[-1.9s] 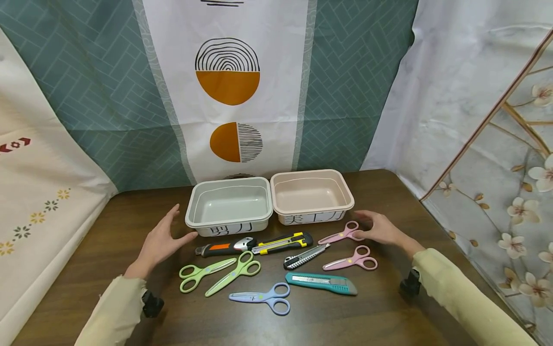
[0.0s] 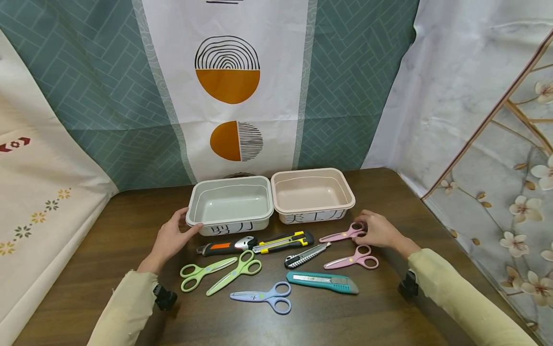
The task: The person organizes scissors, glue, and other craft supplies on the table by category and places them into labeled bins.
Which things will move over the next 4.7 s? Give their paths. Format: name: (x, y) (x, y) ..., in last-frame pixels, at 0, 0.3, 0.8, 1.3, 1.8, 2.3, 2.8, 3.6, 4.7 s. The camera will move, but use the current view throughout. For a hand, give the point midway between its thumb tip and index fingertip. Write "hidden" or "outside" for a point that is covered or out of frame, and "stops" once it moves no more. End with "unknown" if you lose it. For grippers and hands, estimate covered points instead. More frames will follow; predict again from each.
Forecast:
pink scissors: (345, 235) (347, 233) (339, 228) (319, 219) (295, 211) (277, 202) (266, 199) (253, 200) (244, 214)
right hand: (351, 233) (355, 231) (347, 225) (326, 215) (304, 207) (284, 199) (273, 195) (262, 198) (243, 197)

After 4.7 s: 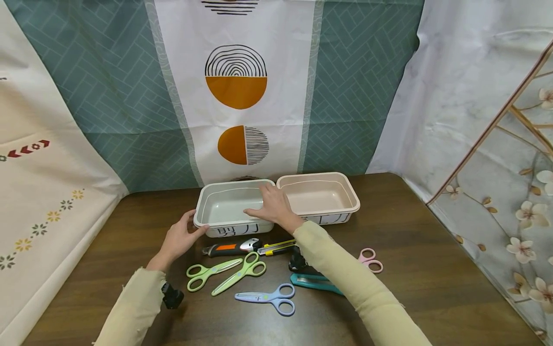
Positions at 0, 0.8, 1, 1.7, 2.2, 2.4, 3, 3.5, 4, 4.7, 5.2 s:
pink scissors: (365, 259) (365, 259) (365, 259) (365, 259) (365, 259) (365, 259) (365, 259) (365, 259) (365, 259) (355, 263) (354, 263)
right hand: (249, 199) (265, 192) (273, 192) (291, 199) (309, 210) (315, 214) (332, 232) (351, 248) (358, 257) stops

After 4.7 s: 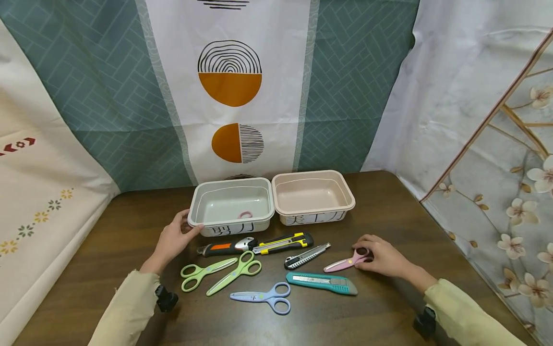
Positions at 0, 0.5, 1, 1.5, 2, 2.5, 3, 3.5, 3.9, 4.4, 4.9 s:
pink scissors: (350, 261) (349, 261) (348, 256) (342, 245) (331, 236) (315, 226) (300, 220) (288, 211) (281, 205) (269, 204) (259, 202)
right hand: (352, 257) (353, 259) (352, 254) (345, 241) (334, 231) (318, 221) (304, 214) (291, 206) (287, 201) (275, 198) (266, 197)

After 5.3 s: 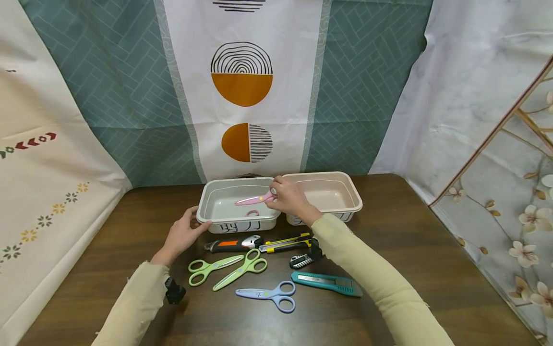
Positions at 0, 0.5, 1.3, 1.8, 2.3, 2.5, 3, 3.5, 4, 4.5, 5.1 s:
pink scissors: (260, 199) (254, 202) (261, 211) stops
right hand: (266, 197) (259, 200) (253, 200) (259, 199) (264, 207) (265, 211) (271, 223) (271, 246) (272, 276) (275, 291) (277, 299)

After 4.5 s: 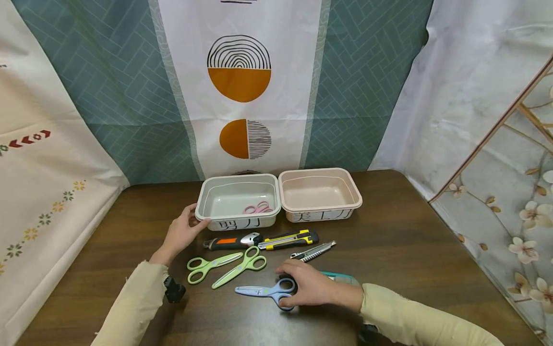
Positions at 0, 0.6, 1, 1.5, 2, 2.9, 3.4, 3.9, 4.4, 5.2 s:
light blue scissors: (268, 291) (268, 291) (268, 291) (267, 288) (266, 286) (268, 284) (267, 283) (266, 281) (264, 264) (265, 241)
right hand: (275, 289) (276, 297) (277, 299) (275, 296) (274, 293) (275, 290) (275, 290) (275, 286) (273, 270) (276, 244)

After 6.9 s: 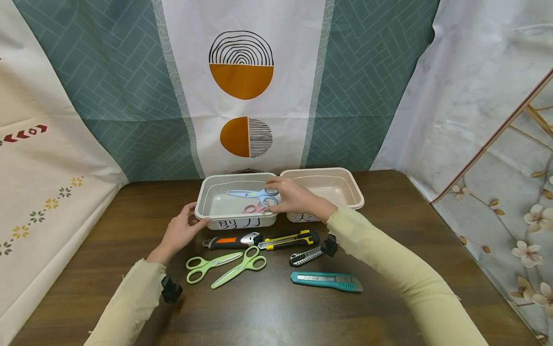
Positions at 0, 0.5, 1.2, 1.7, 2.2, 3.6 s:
light blue scissors: (257, 194) (259, 196) (261, 204) stops
right hand: (263, 198) (262, 198) (257, 203) (255, 194) (263, 184) (262, 200)

